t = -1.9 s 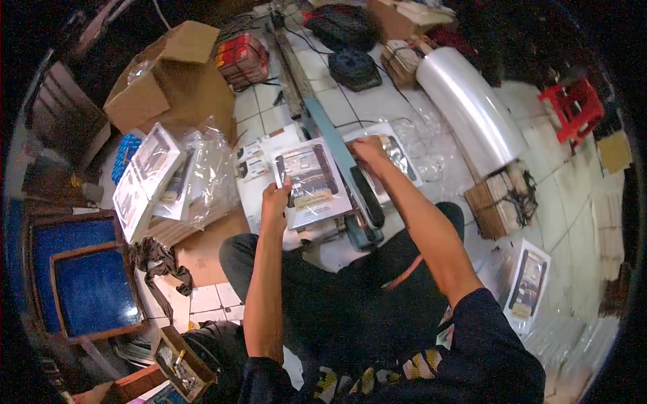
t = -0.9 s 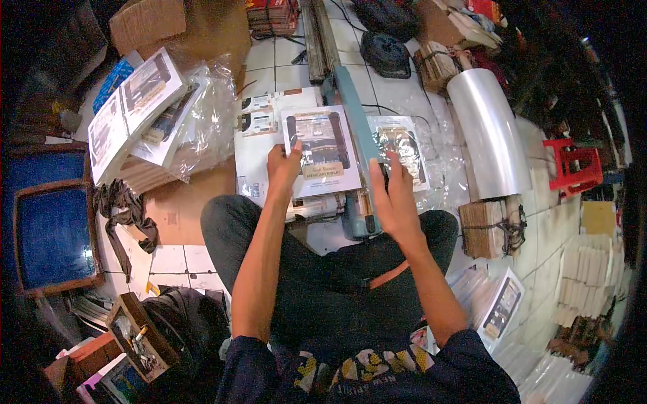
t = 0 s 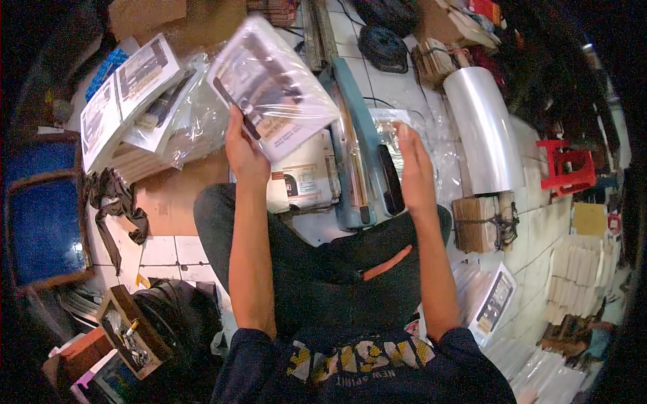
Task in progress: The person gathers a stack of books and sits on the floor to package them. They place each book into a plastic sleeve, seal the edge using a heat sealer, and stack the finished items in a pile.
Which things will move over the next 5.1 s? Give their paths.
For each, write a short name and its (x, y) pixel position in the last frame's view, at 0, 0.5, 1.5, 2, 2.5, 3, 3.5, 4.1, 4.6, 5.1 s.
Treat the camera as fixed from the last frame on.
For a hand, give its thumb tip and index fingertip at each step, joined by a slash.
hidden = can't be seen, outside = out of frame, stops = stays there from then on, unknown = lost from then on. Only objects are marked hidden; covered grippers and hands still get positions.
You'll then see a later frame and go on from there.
white book in plastic sleeve: (271, 89) (236, 97) (553, 269) (498, 317) (493, 326) (499, 323) stops
white book in plastic sleeve: (100, 121) (100, 121) (100, 121) (100, 121) (100, 121) (100, 121) (100, 121) (100, 121) (101, 120) (125, 245)
white book in plastic sleeve: (146, 71) (146, 71) (146, 71) (146, 71) (146, 71) (146, 71) (146, 71) (146, 71) (146, 70) (140, 150)
left hand: (234, 105)/(249, 94) (226, 118)/(243, 99) (457, 263)/(462, 244) (506, 313)/(501, 282) (501, 313)/(502, 282) (396, 194)/(447, 91) unknown
right hand: (399, 134)/(401, 126) (365, 122)/(361, 116) (574, 287)/(577, 276) (525, 300)/(533, 294) (511, 326)/(497, 321) (590, 339)/(605, 314) unknown

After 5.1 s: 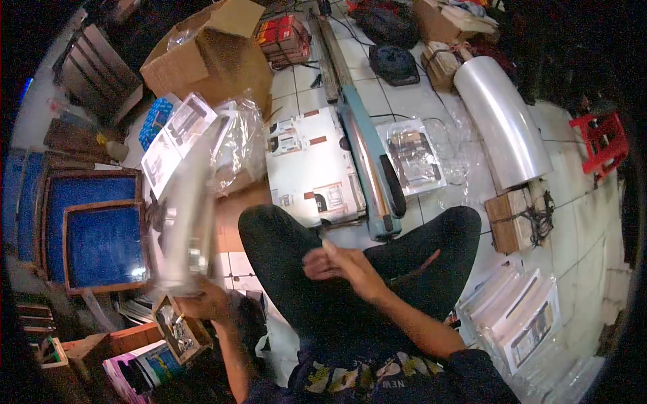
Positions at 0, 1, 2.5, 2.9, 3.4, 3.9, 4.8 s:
white book in plastic sleeve: (182, 252) (248, 267) (336, 164) (339, 164) (338, 164) (337, 149) (539, 332)
white book in plastic sleeve: (192, 182) (333, 252) (415, 147) stops
left hand: (198, 268)/(186, 269) (222, 263)/(226, 252) (317, 152)/(321, 163) (316, 153)/(320, 164) (313, 149)/(316, 157) (293, 153)/(309, 139) (304, 152)/(313, 144)
right hand: (330, 241)/(310, 260) (345, 244)/(340, 232) (420, 133)/(431, 126) (378, 170)/(395, 151) (381, 175)/(392, 161) (362, 158)/(374, 138) (556, 334)/(554, 333)

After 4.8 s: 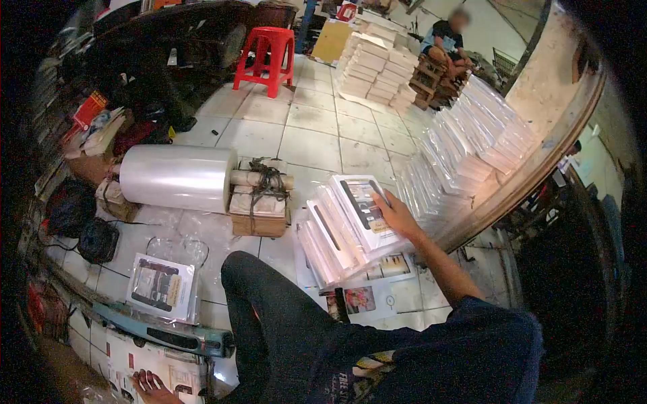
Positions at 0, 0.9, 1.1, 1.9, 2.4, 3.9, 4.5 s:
white book in plastic sleeve: (162, 286) (162, 286) (160, 284) (230, 277) (247, 293) (251, 305) (158, 358)
left hand: (136, 381)/(132, 369) (134, 368)/(143, 364) (132, 366)/(142, 362) (224, 320)/(222, 318) (226, 327)/(221, 320) (253, 333)/(254, 323) (152, 371)/(155, 371)
right hand: (377, 192)/(377, 191) (192, 273)/(196, 257) (180, 276)/(190, 269) (259, 244)/(254, 235) (273, 236)/(267, 222) (286, 260)/(279, 269) (182, 327)/(183, 327)

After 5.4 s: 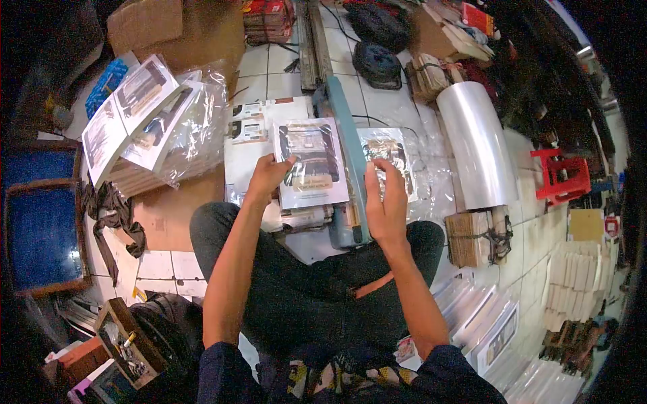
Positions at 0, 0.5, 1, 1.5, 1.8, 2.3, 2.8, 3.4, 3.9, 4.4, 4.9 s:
white book in plastic sleeve: (309, 162) (312, 163) (260, 112) (280, 115) (266, 120) (284, 145) (545, 323) (496, 349) (504, 351) stops
two white books in one plastic sleeve: (124, 116) (124, 116) (124, 116) (124, 116) (124, 116) (124, 116) (124, 116) (124, 116) (126, 112) (136, 125) (136, 132)
left hand: (294, 155)/(292, 159) (298, 151)/(291, 158) (231, 126)/(247, 114) (218, 167)/(240, 137) (239, 136)/(258, 117) (235, 153)/(272, 133) (250, 134)/(282, 121) (297, 147)/(292, 138) (149, 124)/(129, 95) (183, 174)/(148, 137) (157, 144)/(138, 131)
right hand: (371, 169)/(378, 160) (376, 180)/(380, 173) (393, 164)/(383, 168) (329, 147)/(328, 140) (416, 147)/(411, 145) (314, 248)/(359, 188) (592, 302)/(582, 307) (528, 304)/(522, 306) (431, 293)/(426, 297) (356, 299)/(359, 299) (361, 298)/(363, 297)

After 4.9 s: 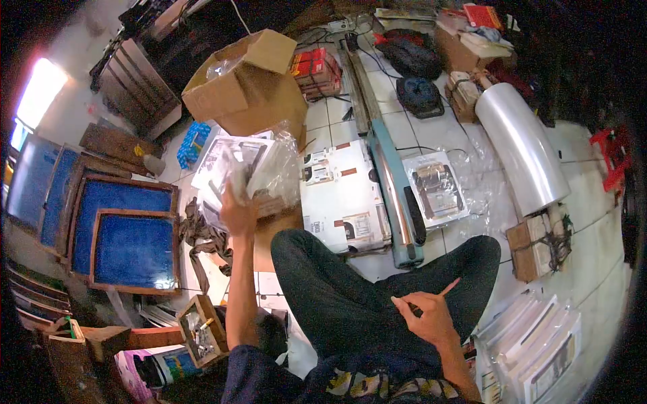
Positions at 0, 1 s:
two white books in one plastic sleeve: (227, 177) (317, 280)
left hand: (244, 185)/(229, 176) (354, 313)/(360, 291)
right hand: (399, 299)/(403, 300) (359, 271)/(359, 263)

